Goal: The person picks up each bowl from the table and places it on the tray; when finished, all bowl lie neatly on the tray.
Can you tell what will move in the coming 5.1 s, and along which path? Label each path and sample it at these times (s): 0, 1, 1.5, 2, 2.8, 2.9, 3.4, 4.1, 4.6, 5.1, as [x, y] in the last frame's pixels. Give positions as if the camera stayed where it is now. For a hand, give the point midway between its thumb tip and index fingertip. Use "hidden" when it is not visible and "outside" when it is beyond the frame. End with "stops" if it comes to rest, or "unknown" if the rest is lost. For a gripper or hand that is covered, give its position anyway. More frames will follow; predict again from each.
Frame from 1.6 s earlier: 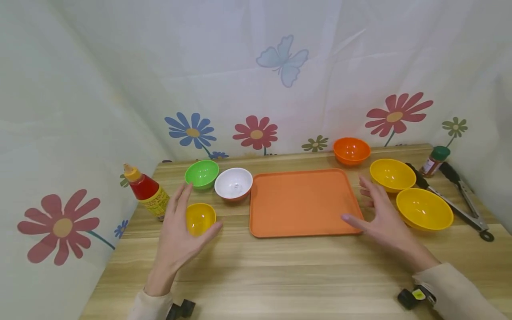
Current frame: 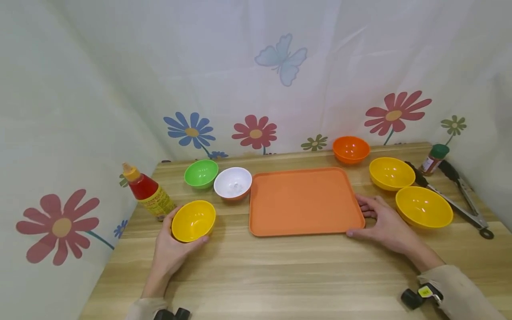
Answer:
yellow plastic bowl: [194, 221] [248, 185] [278, 176] [304, 169] [331, 165] [332, 166] [335, 172] stops
left hand: [191, 218] [243, 184] [272, 175] [297, 168] [321, 164] [322, 165] [326, 171] [323, 168] [319, 160] [312, 147]

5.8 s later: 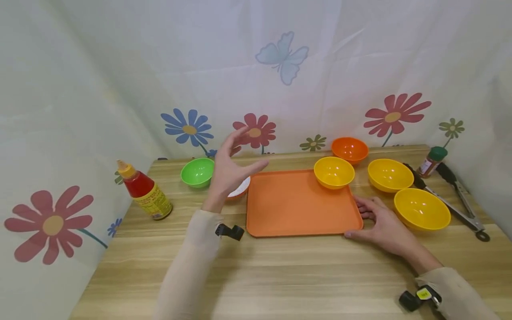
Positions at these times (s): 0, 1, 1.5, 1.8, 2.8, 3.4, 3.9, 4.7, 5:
white and red bowl: [239, 188] [239, 188] [231, 183] [231, 182] [233, 180] [248, 174] [269, 171] [289, 168] [292, 170]
left hand: [254, 145] [216, 181] [220, 184] [224, 182] [227, 180] [241, 174] [260, 170] [279, 167] [283, 168]

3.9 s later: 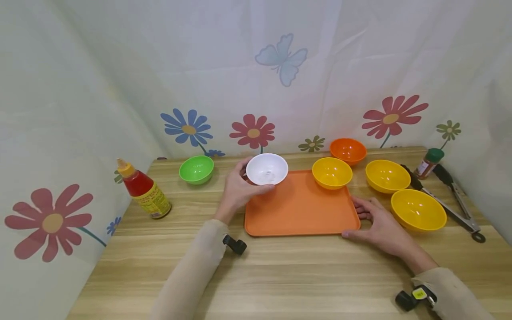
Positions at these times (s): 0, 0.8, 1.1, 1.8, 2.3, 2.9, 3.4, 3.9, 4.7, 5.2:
white and red bowl: [266, 171] [287, 169] [289, 170] [292, 174] stops
left hand: [258, 170] [278, 167] [281, 169] [283, 173] [279, 166] [266, 155] [240, 143] [211, 140] [189, 154] [190, 165]

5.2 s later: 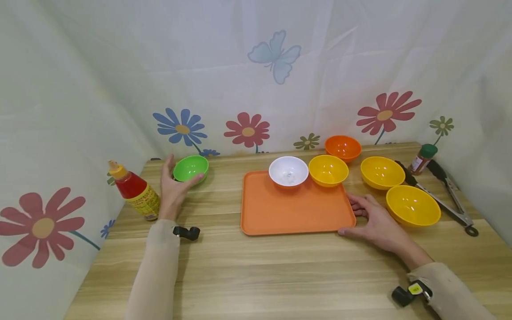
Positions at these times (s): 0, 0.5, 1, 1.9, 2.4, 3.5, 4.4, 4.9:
green plastic bowl: [191, 170] [191, 169] [193, 169] [205, 164] [221, 167] [248, 173] [252, 175] [252, 175]
left hand: [184, 165] [187, 170] [189, 171] [200, 167] [215, 168] [241, 174] stops

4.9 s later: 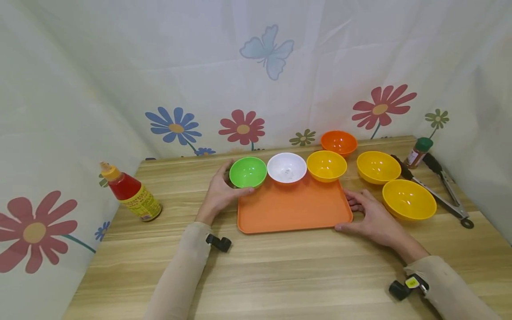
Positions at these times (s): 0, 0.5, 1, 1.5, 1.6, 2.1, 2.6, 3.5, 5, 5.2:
left hand: [239, 173] [232, 169] [220, 172] [224, 195] [227, 199] [237, 212] [240, 216] [240, 215] unknown

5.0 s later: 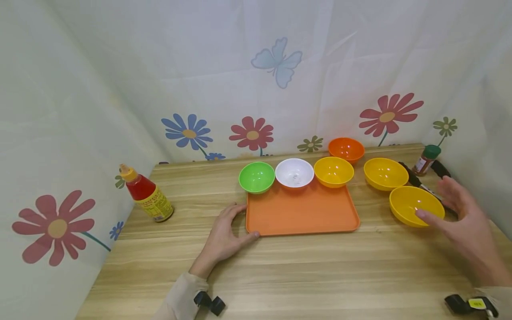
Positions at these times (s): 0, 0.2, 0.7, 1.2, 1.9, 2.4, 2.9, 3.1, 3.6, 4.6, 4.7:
yellow plastic bowl: [416, 207] [416, 207] [417, 207] [418, 207] [390, 204] [343, 198] [305, 197] [294, 197] [276, 200] [255, 202] [255, 203]
right hand: [420, 190] [418, 193] [410, 201] [410, 201] [383, 198] [340, 195] [303, 195] [291, 195] [272, 197] [254, 200] [253, 201]

